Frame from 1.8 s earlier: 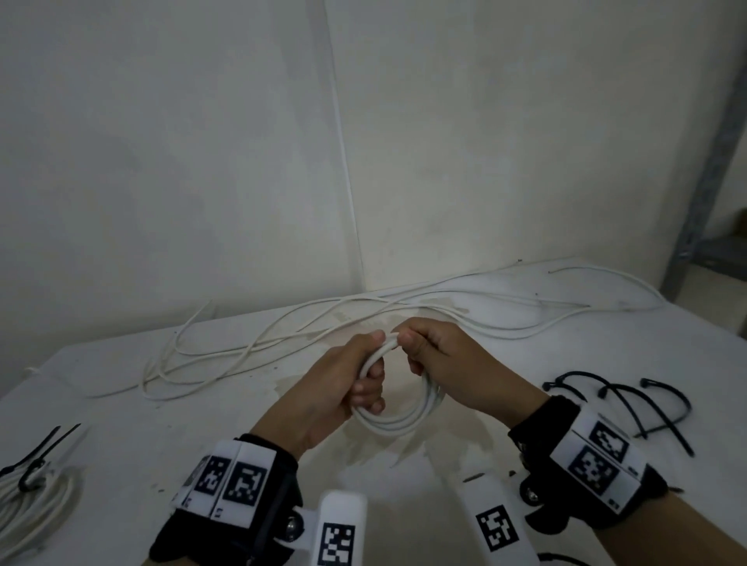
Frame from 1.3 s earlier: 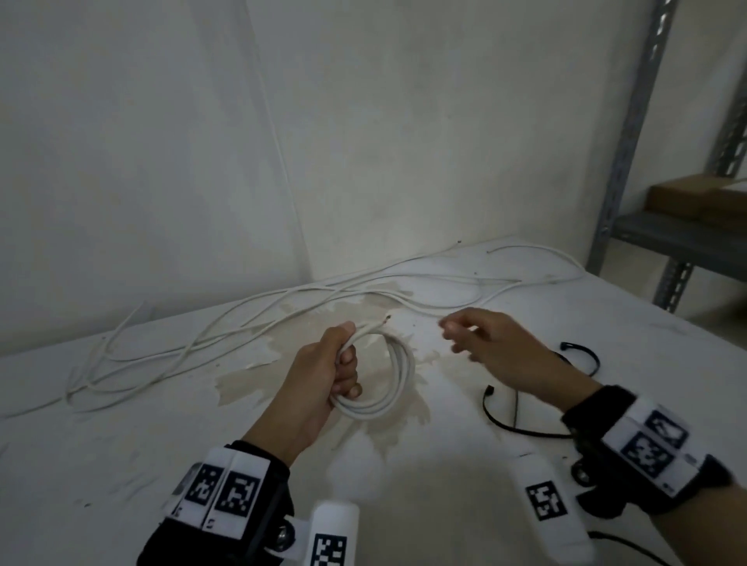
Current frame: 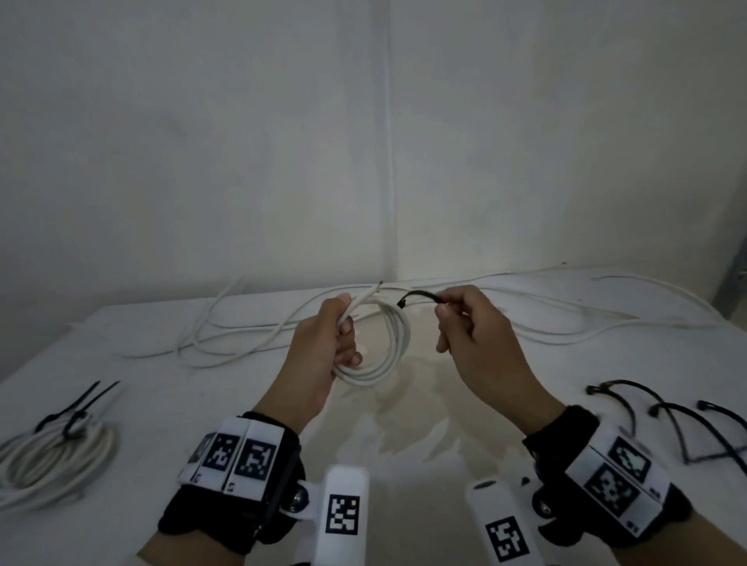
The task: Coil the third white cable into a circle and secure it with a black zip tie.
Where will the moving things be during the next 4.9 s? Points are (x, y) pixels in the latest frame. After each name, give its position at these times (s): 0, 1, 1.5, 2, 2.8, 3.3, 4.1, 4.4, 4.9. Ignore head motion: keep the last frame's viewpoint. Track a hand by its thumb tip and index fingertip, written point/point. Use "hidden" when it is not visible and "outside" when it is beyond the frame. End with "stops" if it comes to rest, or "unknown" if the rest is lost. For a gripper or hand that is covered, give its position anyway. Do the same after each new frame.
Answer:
white cable: (373, 343) (318, 355) (311, 354) (307, 352) (316, 343) (324, 346) (330, 350) stops
black zip tie: (425, 294) (342, 344) (331, 346) (303, 320) (317, 307) (323, 303) stops
left hand: (346, 295)/(342, 327) (310, 318)/(318, 324) (300, 306)/(315, 309) (281, 301)/(299, 305) (299, 289)/(319, 307) (311, 294)/(329, 311) (311, 296)/(332, 314) (313, 297)/(333, 316) (321, 297)/(339, 309)
right hand: (438, 302)/(432, 302) (328, 337)/(343, 335) (318, 336)/(323, 335) (311, 341)/(300, 330) (326, 312)/(331, 328) (325, 301)/(328, 314) (327, 314)/(333, 329) (327, 322)/(339, 338) (327, 315)/(332, 327)

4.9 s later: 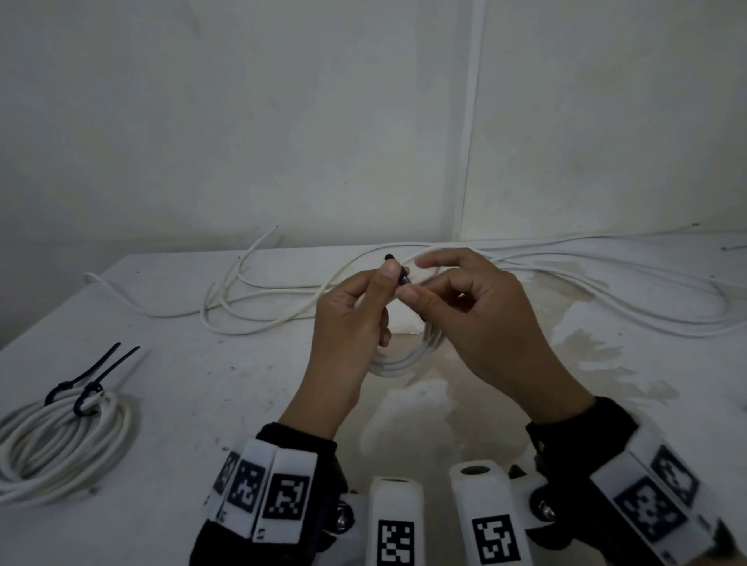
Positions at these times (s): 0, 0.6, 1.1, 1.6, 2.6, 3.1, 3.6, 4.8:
white cable: (404, 336) (397, 338) (422, 357) (421, 357) (448, 351) (427, 324) (449, 303) (411, 312)
black zip tie: (400, 273) (396, 274) (429, 304) (444, 263) (437, 252) (391, 239) (404, 241) (357, 253)
left hand: (389, 260)/(414, 278) (391, 264)/(408, 275) (430, 291)/(438, 296) (437, 291)/(444, 309) (451, 286)/(448, 309) (386, 249)/(406, 275) (421, 287)/(432, 265) (378, 293)/(391, 306)
right hand: (402, 288)/(409, 307) (402, 285)/(412, 293) (426, 271)/(427, 294) (423, 253)/(434, 258) (442, 244)/(438, 245) (432, 276)/(424, 260) (455, 252)/(453, 214) (432, 260)/(412, 224)

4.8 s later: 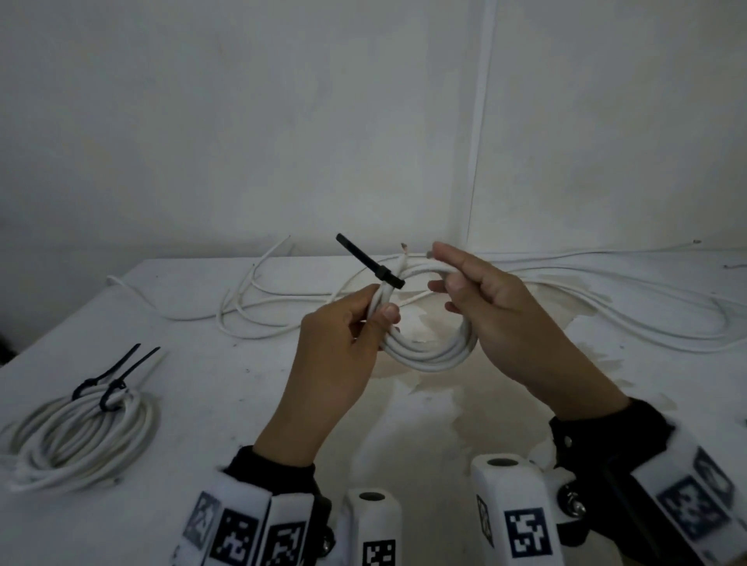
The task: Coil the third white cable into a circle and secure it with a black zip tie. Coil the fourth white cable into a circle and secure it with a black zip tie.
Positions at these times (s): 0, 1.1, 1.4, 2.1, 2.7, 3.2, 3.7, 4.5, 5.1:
white cable: (426, 317) (88, 463) (112, 455) (55, 453) stops
black zip tie: (373, 264) (102, 384) (123, 381) (101, 384) stops
white cable: hidden hidden hidden (383, 252) (345, 289) (339, 215) (371, 239) (396, 213) (369, 224)
left hand: (392, 301)/(403, 313) (105, 408)/(112, 419) (127, 393)/(112, 390) (281, 326)/(283, 310) (323, 274)/(321, 283) (205, 216)/(222, 229) (265, 242)/(263, 280) (295, 247)/(315, 274) (227, 235)/(263, 254)
right hand: (442, 272)/(424, 238) (375, 420)/(385, 343) (398, 397)/(409, 340) (400, 339)/(410, 303) (355, 287)/(354, 280) (443, 233)/(436, 241) (468, 270)/(453, 257) (483, 273)/(465, 253) (486, 294)/(470, 266)

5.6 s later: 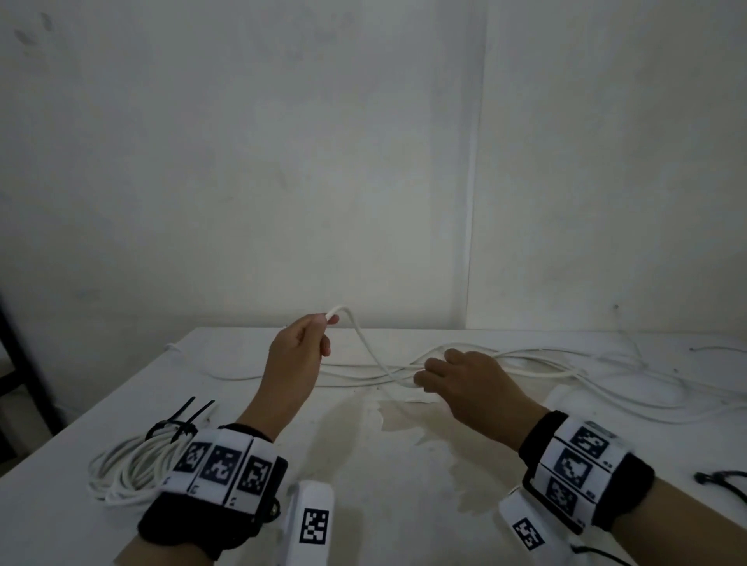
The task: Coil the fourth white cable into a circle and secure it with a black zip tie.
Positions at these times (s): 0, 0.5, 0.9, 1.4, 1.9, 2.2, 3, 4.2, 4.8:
white cable: (383, 366) (393, 359) (402, 384) (409, 380) (411, 385) (414, 379) (417, 392) (434, 392) (415, 381)
left hand: (318, 314)/(342, 319) (382, 345)/(405, 354) (400, 340)/(421, 370) (386, 342)/(397, 364) (388, 342)/(400, 361) (382, 341)/(390, 356) (416, 386)/(404, 383) (413, 360)/(406, 396) (394, 347)/(391, 383)
right hand: (437, 382)/(430, 389) (391, 356)/(398, 359) (403, 341)/(394, 359) (414, 332)/(424, 363) (417, 336)/(416, 368) (421, 339)/(424, 364) (434, 347)/(434, 362) (448, 343)/(450, 360) (436, 338)/(433, 354)

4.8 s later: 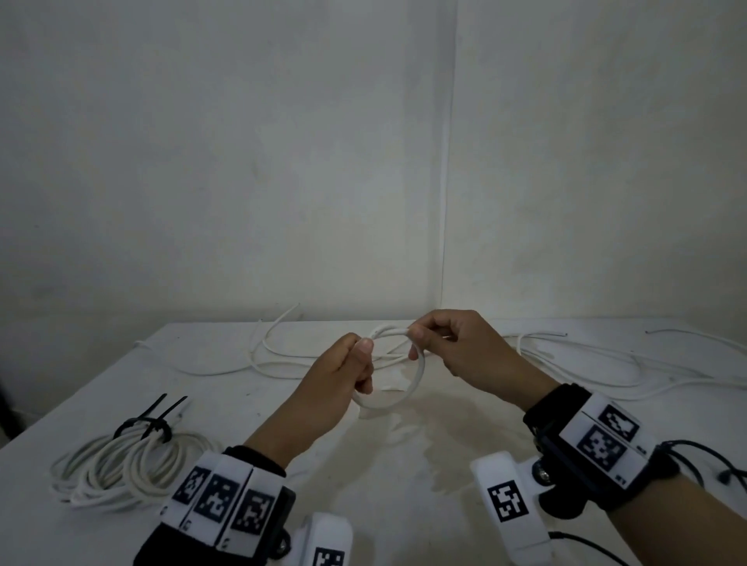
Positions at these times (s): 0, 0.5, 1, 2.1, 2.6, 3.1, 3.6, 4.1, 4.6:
white cable: (389, 368) (330, 324) (324, 353) (383, 390) (378, 385) (378, 384) (382, 373) (380, 370) (299, 319)
left hand: (367, 335)/(365, 370) (282, 315)/(280, 336) (297, 318)/(293, 338) (369, 335)/(369, 368) (349, 338)/(361, 372) (350, 328)/(365, 366) (348, 318)/(357, 362) (350, 326)/(356, 362) (252, 290)/(262, 312)
right hand: (408, 325)/(405, 340) (464, 316)/(462, 321) (385, 386)/(376, 387) (384, 334)/(372, 345) (374, 327)/(378, 352) (376, 314)/(372, 332) (390, 296)/(390, 320) (391, 311)/(376, 331) (418, 379)/(396, 334)

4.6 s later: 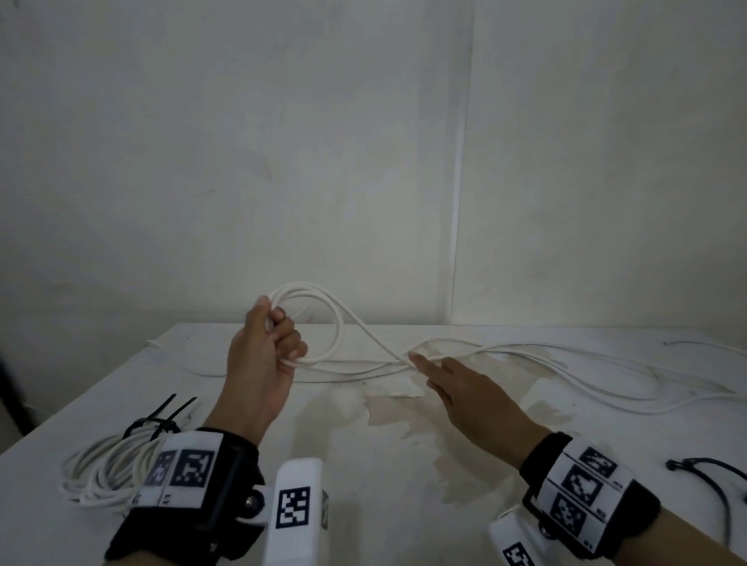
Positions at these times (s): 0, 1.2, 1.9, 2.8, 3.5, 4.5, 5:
white cable: (312, 323) (406, 395) (403, 393) (391, 361) (399, 377) (397, 372) (409, 420)
left hand: (265, 293)/(275, 316) (380, 338)/(395, 383) (381, 340)/(373, 378) (356, 323)/(358, 363) (364, 334)/(366, 379) (358, 333)/(366, 372) (371, 338)/(406, 403)
right hand: (430, 387)/(409, 341) (403, 335)/(400, 356) (407, 328)/(415, 369) (405, 356)/(401, 355) (425, 364)/(411, 373) (421, 356)/(405, 361) (408, 363)/(414, 397)

